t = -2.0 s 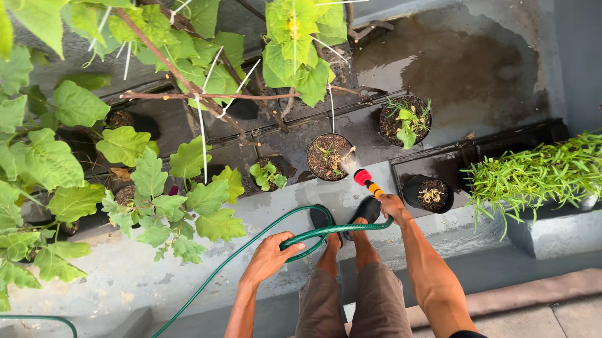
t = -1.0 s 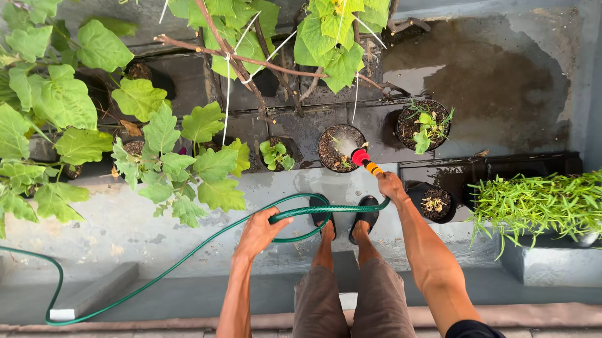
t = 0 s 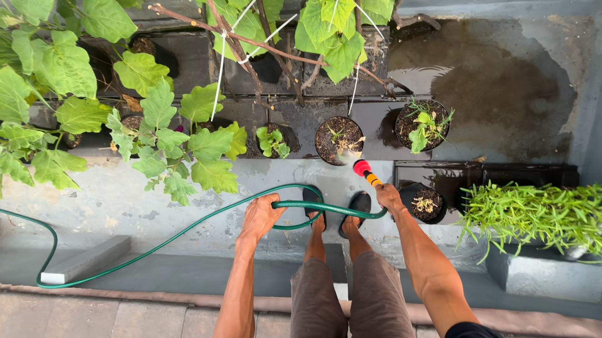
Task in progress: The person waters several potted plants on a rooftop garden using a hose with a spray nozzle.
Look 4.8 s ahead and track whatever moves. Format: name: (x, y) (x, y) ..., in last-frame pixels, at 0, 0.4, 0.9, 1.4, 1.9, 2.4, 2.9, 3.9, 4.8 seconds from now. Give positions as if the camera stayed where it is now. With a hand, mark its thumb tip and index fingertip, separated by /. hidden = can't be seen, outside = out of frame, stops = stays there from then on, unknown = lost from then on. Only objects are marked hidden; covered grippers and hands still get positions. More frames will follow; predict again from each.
green garden hose with red and orange spray nozzle: (368, 174) (373, 166) (367, 159) (359, 165) (362, 158) (367, 154) (371, 156) (367, 154) (361, 154)
left hand: (286, 207)/(275, 211) (288, 210)/(276, 213) (287, 211)/(276, 214) (286, 201)/(271, 209) (287, 199)/(272, 209) (289, 196)/(275, 206) (292, 199)/(277, 208) (295, 198)/(280, 207) (294, 192)/(279, 202)
right hand: (377, 184)/(378, 195) (382, 178)/(384, 187) (378, 170)/(382, 176) (371, 174)/(374, 182) (373, 168)/(376, 174) (378, 164)/(383, 170) (383, 165)/(387, 171) (379, 164)/(383, 170) (374, 160)/(379, 165)

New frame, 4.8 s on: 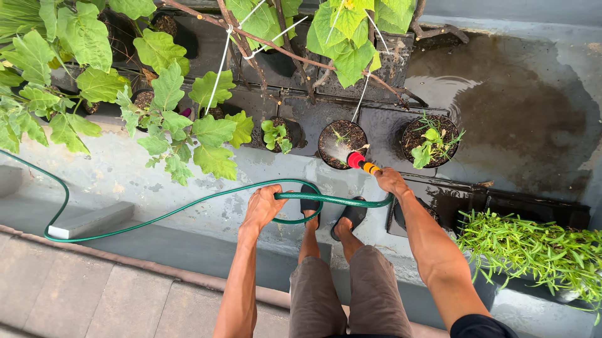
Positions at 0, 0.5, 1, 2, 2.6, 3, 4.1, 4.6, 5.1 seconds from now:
green garden hose with red and orange spray nozzle: (363, 164) (362, 165) (362, 167) (367, 158) (365, 163) (357, 164) (456, 179) (466, 171) (469, 170)
left hand: (290, 195)/(274, 202) (287, 194)/(273, 201) (286, 196)/(272, 203) (280, 198)/(266, 204) (272, 193)/(261, 195) (265, 183)/(254, 184) (354, 183)/(350, 175) (370, 189)/(363, 182) (372, 191)/(365, 185)
right hand: (375, 171)/(381, 176) (375, 174)/(380, 180) (373, 179)/(378, 184) (377, 170)/(382, 175) (375, 176)/(379, 183) (368, 179)/(371, 189) (449, 197)/(452, 202) (456, 189)/(459, 194) (457, 187)/(460, 191)

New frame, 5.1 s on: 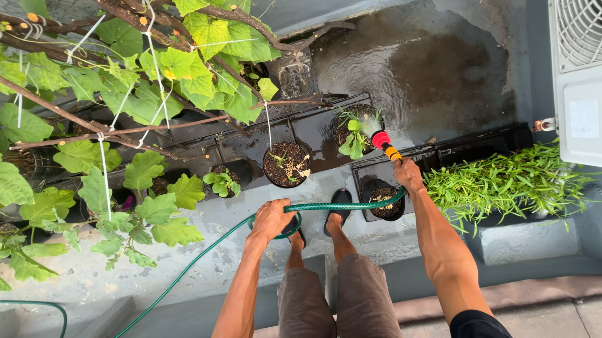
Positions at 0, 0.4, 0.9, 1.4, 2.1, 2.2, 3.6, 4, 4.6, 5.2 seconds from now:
green garden hose with red and orange spray nozzle: (387, 146) (384, 170) (343, 165) (328, 145) (341, 77) (325, 69) (287, 47) (288, 43) (285, 39) (284, 37)
left hand: (295, 213)/(288, 209) (286, 213)/(278, 212) (236, 206)/(224, 211) (220, 201)/(211, 205) (265, 180)/(256, 186) (271, 178)/(262, 184) (260, 132)/(247, 147) (255, 123)/(245, 148) stops
right hand: (395, 160)/(402, 161) (389, 185)/(390, 192) (351, 181)/(346, 187) (343, 163)/(341, 167) (354, 104)/(350, 110) (342, 93)/(339, 101) (300, 67)/(308, 73) (296, 64)/(305, 68) (293, 59)/(303, 62) (292, 57)/(304, 61)

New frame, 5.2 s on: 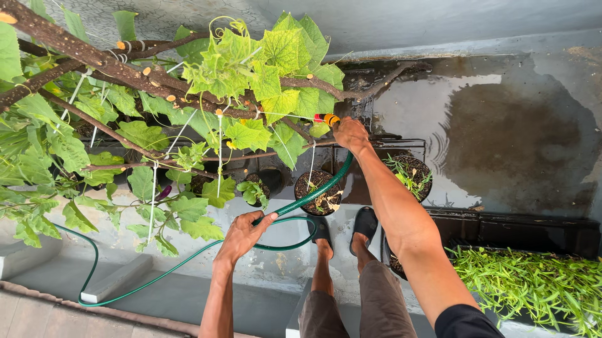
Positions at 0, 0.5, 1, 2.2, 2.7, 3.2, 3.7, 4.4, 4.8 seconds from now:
left hand: (275, 215)/(262, 231) (273, 214)/(261, 229) (269, 209)/(260, 230) (272, 212)/(263, 234) (269, 213)/(261, 235) (268, 215)/(261, 237) stops

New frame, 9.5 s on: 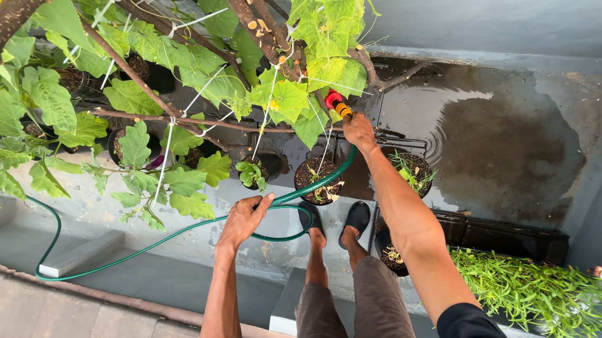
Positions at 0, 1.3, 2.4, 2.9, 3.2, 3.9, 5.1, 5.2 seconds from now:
green garden hose with red and orange spray nozzle: (339, 105) (338, 108) (271, 209) (248, 212) (224, 209) (191, 134) (212, 93) (211, 92)
left hand: (271, 195)/(260, 219) (280, 209)/(272, 221) (191, 295)/(196, 298) (159, 307)/(167, 316) (126, 304)/(134, 321) (124, 258)/(131, 260) (138, 198)/(150, 196) (138, 197)/(148, 196)
right hand: (346, 117)/(353, 122) (362, 118)/(365, 115) (313, 201)/(312, 206) (291, 202)/(292, 202) (267, 202)/(266, 206) (245, 138)/(242, 145) (260, 89)/(259, 95) (260, 89)/(260, 95)

